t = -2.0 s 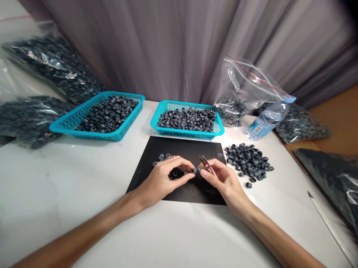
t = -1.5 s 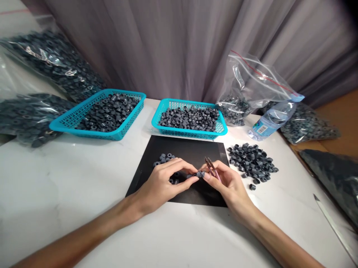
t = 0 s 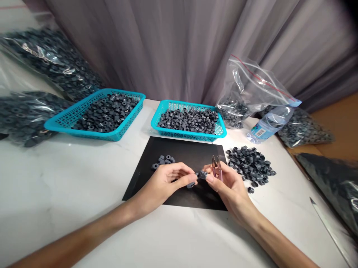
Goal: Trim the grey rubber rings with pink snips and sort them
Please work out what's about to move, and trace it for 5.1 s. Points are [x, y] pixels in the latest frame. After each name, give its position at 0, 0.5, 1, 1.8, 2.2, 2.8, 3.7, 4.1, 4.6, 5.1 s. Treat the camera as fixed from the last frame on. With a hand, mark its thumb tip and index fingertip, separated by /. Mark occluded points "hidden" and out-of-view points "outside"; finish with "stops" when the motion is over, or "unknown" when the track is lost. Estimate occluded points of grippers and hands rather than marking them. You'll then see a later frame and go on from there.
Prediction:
pink thread snips: [216, 167] [219, 166] [225, 160] [260, 78] [245, 108] [211, 178] [209, 180] stops
grey rubber ring: [204, 175] [206, 175] [212, 162] hidden hidden hidden hidden hidden hidden hidden
grey rubber ring: [198, 176] [199, 176] [192, 175] [188, 171] [192, 169] [197, 170] [199, 180] stops
left hand: [196, 177]/[196, 180] [198, 177]/[197, 182] [189, 174]/[188, 179] [181, 173]/[187, 178] [194, 173]/[186, 178] [194, 171]/[199, 168] [200, 179]/[204, 177] [200, 179]/[206, 177] [202, 182]/[206, 180] [201, 181]/[207, 181]
right hand: [209, 176]/[207, 172] [211, 176]/[210, 173] [216, 164]/[214, 161] [258, 80]/[255, 80] [245, 130]/[242, 128] [220, 186]/[212, 167] stops

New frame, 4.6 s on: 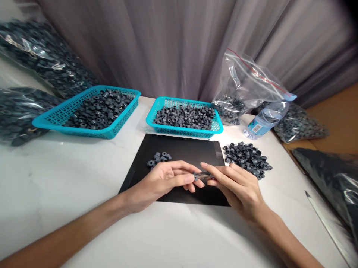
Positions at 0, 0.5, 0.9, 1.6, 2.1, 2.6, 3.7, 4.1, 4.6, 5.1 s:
pink thread snips: [205, 176] [204, 177] [205, 177] [206, 178] [206, 178] [206, 178] [206, 179] [206, 178] [211, 173] [205, 163]
grey rubber ring: [196, 176] [195, 177] [195, 177] [196, 178] [196, 178] [196, 179] [197, 180] [197, 179] [197, 178] [190, 170]
left hand: [197, 177]/[201, 176] [196, 177]/[202, 177] [197, 177]/[204, 176] [196, 179]/[204, 178] [197, 179]/[204, 177] [197, 179]/[205, 179] [197, 181]/[205, 177] [198, 181]/[205, 177] [198, 180]/[204, 177] [191, 175]/[193, 168]
right hand: [215, 179]/[204, 163] [215, 180]/[205, 163] [214, 180]/[206, 164] [214, 180]/[206, 165] [216, 179]/[207, 165] [217, 180]/[206, 165] [217, 180]/[208, 165] [216, 180]/[206, 165] [220, 175]/[211, 160] [211, 167]/[206, 156]

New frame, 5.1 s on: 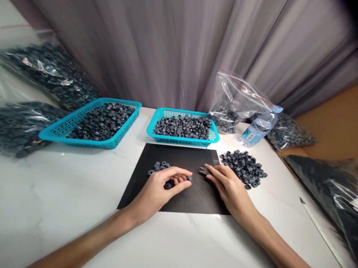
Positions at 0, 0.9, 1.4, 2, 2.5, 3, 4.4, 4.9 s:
grey rubber ring: [190, 179] [192, 182] [248, 82] hidden hidden hidden hidden hidden
grey rubber ring: hidden hidden hidden [183, 170] [194, 182] [202, 179] [196, 180] [198, 184]
left hand: [191, 184]/[193, 177] [184, 182]/[184, 172] [175, 173]/[175, 171] [183, 174]/[186, 168] [192, 182]/[195, 179] [192, 180]/[198, 177] [191, 184]/[193, 178] [192, 189]/[196, 182]
right hand: [210, 176]/[205, 165] [196, 184]/[192, 184] [253, 85]/[248, 90] [203, 175]/[198, 166] [203, 185]/[199, 185] [208, 181]/[206, 178] [199, 179]/[195, 184] [200, 179]/[200, 191]

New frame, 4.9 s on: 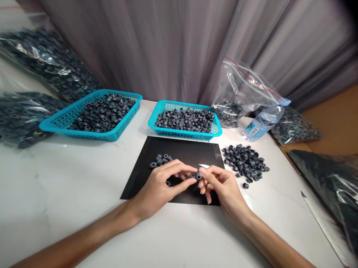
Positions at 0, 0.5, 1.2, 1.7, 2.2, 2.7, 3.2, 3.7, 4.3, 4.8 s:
grey rubber ring: [199, 176] [196, 179] [206, 173] [197, 177] [198, 167] [244, 76] hidden hidden hidden hidden
grey rubber ring: hidden hidden hidden hidden hidden hidden [185, 166] [189, 170] [191, 173] [197, 171]
left hand: [193, 181]/[197, 174] [193, 184]/[192, 179] [196, 175]/[197, 180] [195, 170]/[202, 180] [187, 172]/[194, 168] [182, 183]/[188, 181] [183, 171]/[188, 168] [187, 175]/[190, 170] [187, 173]/[189, 174] [182, 162]/[182, 163]
right hand: [201, 171]/[201, 183] [198, 172]/[201, 185] [208, 172]/[206, 177] [200, 182]/[194, 170] [206, 170]/[199, 169] [252, 75]/[247, 78] [248, 82]/[244, 87] [193, 175]/[190, 171] [194, 173]/[192, 175] [204, 175]/[201, 174]

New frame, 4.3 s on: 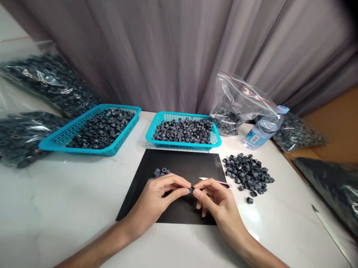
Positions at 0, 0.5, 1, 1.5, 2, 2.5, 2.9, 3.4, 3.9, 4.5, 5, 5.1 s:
grey rubber ring: [192, 191] [199, 188] [198, 197] [199, 196] [201, 190] [199, 193] [199, 190] [200, 189] [223, 134] [243, 87] hidden hidden
grey rubber ring: hidden [187, 180] [192, 187] [194, 191] [191, 187] [191, 187] [189, 186] [191, 188] hidden hidden hidden hidden
left hand: [188, 191]/[190, 192] [182, 179]/[182, 180] [188, 188]/[190, 183] [193, 197]/[194, 189] [190, 192]/[196, 185] [191, 188]/[191, 186] [188, 183]/[193, 184] [189, 188]/[196, 185] [195, 197]/[198, 197] [164, 209]/[164, 202] [176, 194]/[175, 192] [180, 196]/[179, 193]
right hand: [195, 191]/[194, 192] [206, 192]/[203, 191] [205, 201]/[200, 194] [203, 201]/[199, 196] [204, 197]/[203, 191] [204, 195]/[200, 192] [201, 197]/[198, 187] [202, 196]/[199, 188] [201, 203]/[194, 195] [246, 88]/[246, 88] [251, 107]/[245, 108] [232, 141]/[229, 140]

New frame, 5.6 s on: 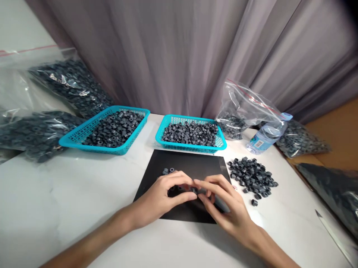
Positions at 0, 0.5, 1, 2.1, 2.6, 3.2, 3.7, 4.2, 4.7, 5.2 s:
pink thread snips: [222, 185] [222, 185] [222, 185] [222, 185] [222, 185] [222, 185] [222, 185] [222, 185] [222, 185] [215, 172]
grey rubber ring: [194, 190] [198, 193] [193, 180] [194, 183] [198, 188] [198, 189] [199, 188] [199, 187] [198, 182] [195, 179]
left hand: [196, 195]/[196, 194] [197, 191]/[202, 203] [194, 185]/[196, 181] [196, 189]/[198, 182] [198, 195]/[203, 185] [198, 194]/[198, 182] [198, 192]/[196, 182] [199, 193]/[197, 183] [199, 187]/[195, 180] [197, 182]/[191, 178]
right hand: [204, 197]/[194, 182] [203, 197]/[198, 186] [203, 194]/[198, 185] [203, 191]/[198, 189] [203, 191]/[200, 193] [201, 192]/[200, 190] [203, 192]/[201, 190] [202, 193]/[201, 191] [214, 185]/[215, 176] [219, 173]/[219, 181]

